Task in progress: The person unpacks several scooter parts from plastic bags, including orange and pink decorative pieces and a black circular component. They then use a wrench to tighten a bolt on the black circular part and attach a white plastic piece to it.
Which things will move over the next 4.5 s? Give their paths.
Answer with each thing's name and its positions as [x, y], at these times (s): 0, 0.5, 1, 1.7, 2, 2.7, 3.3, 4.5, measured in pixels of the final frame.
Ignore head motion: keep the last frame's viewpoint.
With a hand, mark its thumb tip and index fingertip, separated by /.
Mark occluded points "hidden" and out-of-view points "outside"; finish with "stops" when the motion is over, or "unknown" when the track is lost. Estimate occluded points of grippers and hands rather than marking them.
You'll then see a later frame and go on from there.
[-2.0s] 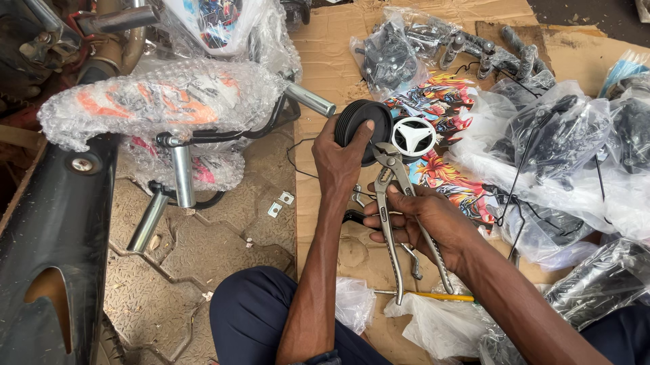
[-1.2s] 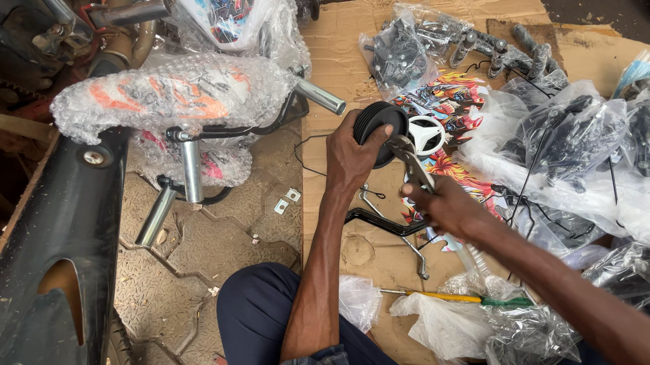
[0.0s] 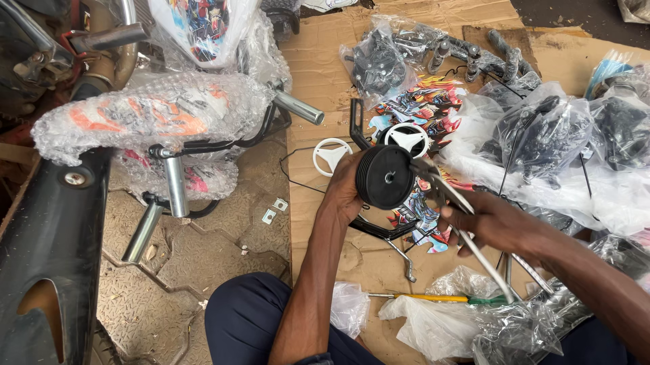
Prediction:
black training wheel with metal bracket: [386, 176] [387, 178] [389, 178] [399, 167] [395, 160] [397, 167] [399, 162] [388, 178]
silver groove-joint pliers: [462, 213] [444, 213] [445, 211] [443, 229] [436, 227] [417, 222] stops
left hand: [370, 150]/[382, 154] [376, 146]/[388, 153] [380, 145]/[390, 153] [375, 139]/[387, 134] [365, 137]/[379, 130] [375, 137]/[389, 133] [375, 136]/[385, 132] [385, 141]/[394, 150]
right hand: [438, 212]/[433, 206] [427, 217]/[424, 218] [432, 216]/[441, 227] [432, 211]/[410, 233] [438, 214]/[411, 223] [434, 208]/[394, 217] [408, 217]/[392, 225] [418, 221]/[406, 225]

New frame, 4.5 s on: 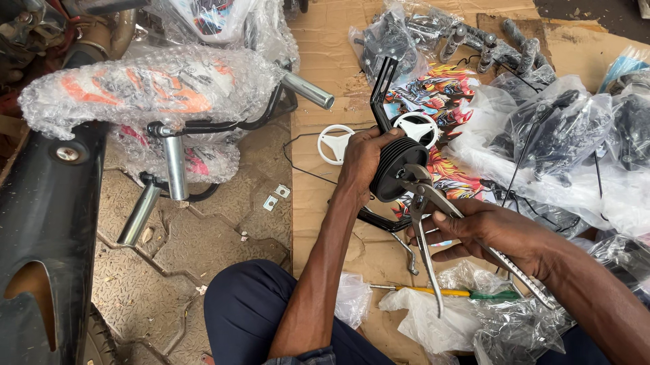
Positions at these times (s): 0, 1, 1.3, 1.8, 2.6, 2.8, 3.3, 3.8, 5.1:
black training wheel with metal bracket: [398, 168] [388, 143] [372, 130] [375, 142] [397, 151] [394, 149] [394, 152] [401, 148] [406, 139]
silver groove-joint pliers: [445, 220] [422, 263] stops
white three-spoke hubcap: [336, 144] [336, 144] hidden hidden [401, 156] [397, 151] [396, 153] [401, 150] [412, 146]
left hand: [398, 129]/[405, 139] [352, 103]/[378, 109] [326, 95]/[366, 97] [345, 101]/[363, 107] [372, 109]/[398, 118] [369, 108]/[396, 119] [360, 105]/[393, 123] [389, 127]/[400, 128] [419, 152]/[409, 108]
right hand: [430, 214]/[415, 218] [409, 273]/[413, 240] [362, 172]/[361, 153] [355, 181]/[355, 161] [393, 193]/[420, 123] [387, 189]/[405, 126] [405, 175]/[380, 151] [394, 162]/[393, 140] [418, 126]/[421, 108]

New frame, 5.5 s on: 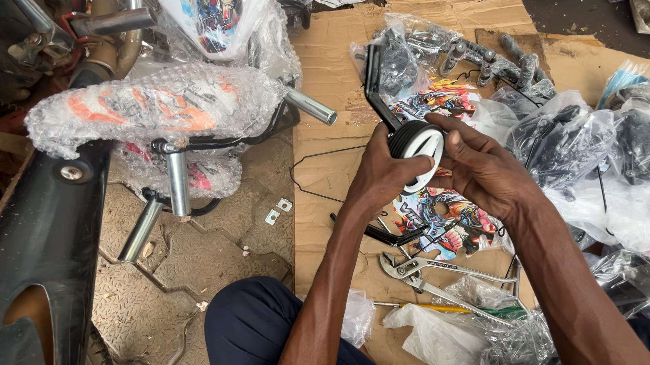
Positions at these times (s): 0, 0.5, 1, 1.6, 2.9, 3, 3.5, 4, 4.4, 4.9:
white three-spoke hubcap: [422, 159] [433, 152] [415, 162] [407, 161] [419, 151] [418, 149] [429, 155] [439, 151] [427, 152] [420, 151]
left hand: [426, 162]/[412, 133] [438, 171]/[403, 135] [428, 153]/[407, 123] [423, 147]/[406, 126] [425, 148]/[404, 116] [427, 146]/[403, 118] [390, 120]/[408, 131] [397, 123]/[410, 141] [395, 123]/[408, 144] [429, 146]/[419, 135]
right hand: [447, 139]/[426, 126] [443, 147]/[426, 128] [428, 148]/[422, 133] [415, 147]/[421, 124] [440, 149]/[431, 142] [440, 152]/[450, 142] [433, 148]/[437, 144] [430, 164]/[435, 140] [433, 173]/[419, 161] [429, 172]/[421, 142]

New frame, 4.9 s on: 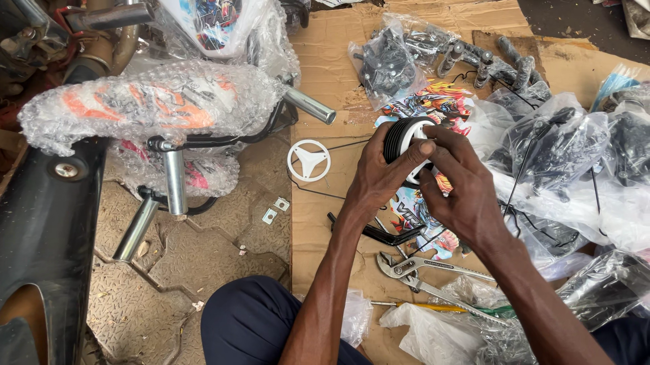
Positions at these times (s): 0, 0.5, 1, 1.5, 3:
black training wheel with metal bracket: [409, 149] [414, 150] [403, 151] [426, 141] [409, 142]
white three-spoke hubcap: [417, 151] [420, 152] [413, 152] [430, 157] [410, 149]
left hand: [426, 146]/[416, 135] [388, 123]/[403, 145] [419, 152]/[411, 134] [426, 174]/[424, 125] [427, 156]/[394, 120]
right hand: [425, 172]/[418, 142] [421, 167]/[429, 130] [421, 170]/[421, 134] [443, 171]/[455, 131] [430, 152]/[429, 124]

